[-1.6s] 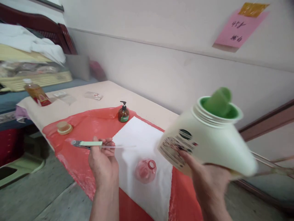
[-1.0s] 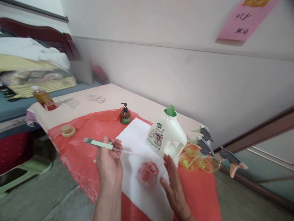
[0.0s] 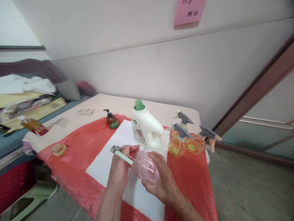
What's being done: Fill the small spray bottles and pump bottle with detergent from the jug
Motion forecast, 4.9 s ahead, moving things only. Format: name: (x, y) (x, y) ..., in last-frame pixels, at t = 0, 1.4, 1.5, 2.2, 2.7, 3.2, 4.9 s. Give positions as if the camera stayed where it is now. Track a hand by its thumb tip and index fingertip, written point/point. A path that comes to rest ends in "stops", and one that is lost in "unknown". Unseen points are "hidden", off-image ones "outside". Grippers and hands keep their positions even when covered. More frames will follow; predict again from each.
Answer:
clear pink spray bottle: (145, 168) (136, 171) (135, 169) (137, 169) (134, 167) (140, 168) (195, 166)
grey and mint trigger spray head: (121, 154) (109, 153) (107, 152) (112, 152) (107, 151) (122, 146) (214, 156)
left hand: (129, 146)/(133, 149) (119, 146)/(122, 152) (117, 146)/(120, 152) (121, 145)/(124, 151) (117, 145)/(120, 150) (131, 146)/(131, 143) (179, 168)/(171, 158)
right hand: (147, 179)/(149, 154) (154, 163)/(141, 164) (148, 172)/(144, 159) (153, 162)/(143, 166) (144, 189)/(148, 155) (157, 159)/(141, 169) unknown

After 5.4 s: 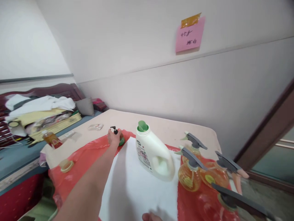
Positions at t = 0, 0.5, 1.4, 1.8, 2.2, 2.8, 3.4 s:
dark green pump bottle: (119, 140) (123, 167) (138, 212) (141, 204) outside (134, 215) (126, 200)
black pump head with white tube: (114, 130) (101, 151) (114, 173) (119, 171) (120, 181) (69, 184) (72, 178)
left hand: (119, 129)/(114, 129) (110, 152)/(112, 153) (126, 177)/(130, 180) (129, 172)/(132, 178) (131, 193)/(135, 197) (73, 175)/(81, 175) (78, 170)/(83, 171)

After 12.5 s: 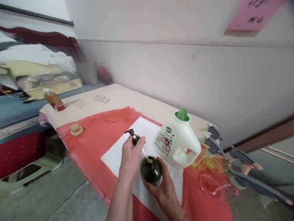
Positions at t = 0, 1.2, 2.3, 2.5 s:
dark green pump bottle: (151, 171) (217, 193) (206, 188) (201, 192)
black pump head with white tube: (135, 138) (162, 148) (160, 147) (165, 149)
left hand: (144, 137)/(143, 141) (174, 153)/(171, 155) (174, 153)/(167, 152) (177, 155)/(170, 156)
right hand: (147, 181)/(158, 159) (204, 183)/(183, 169) (193, 183)/(173, 171) (185, 174)/(160, 186)

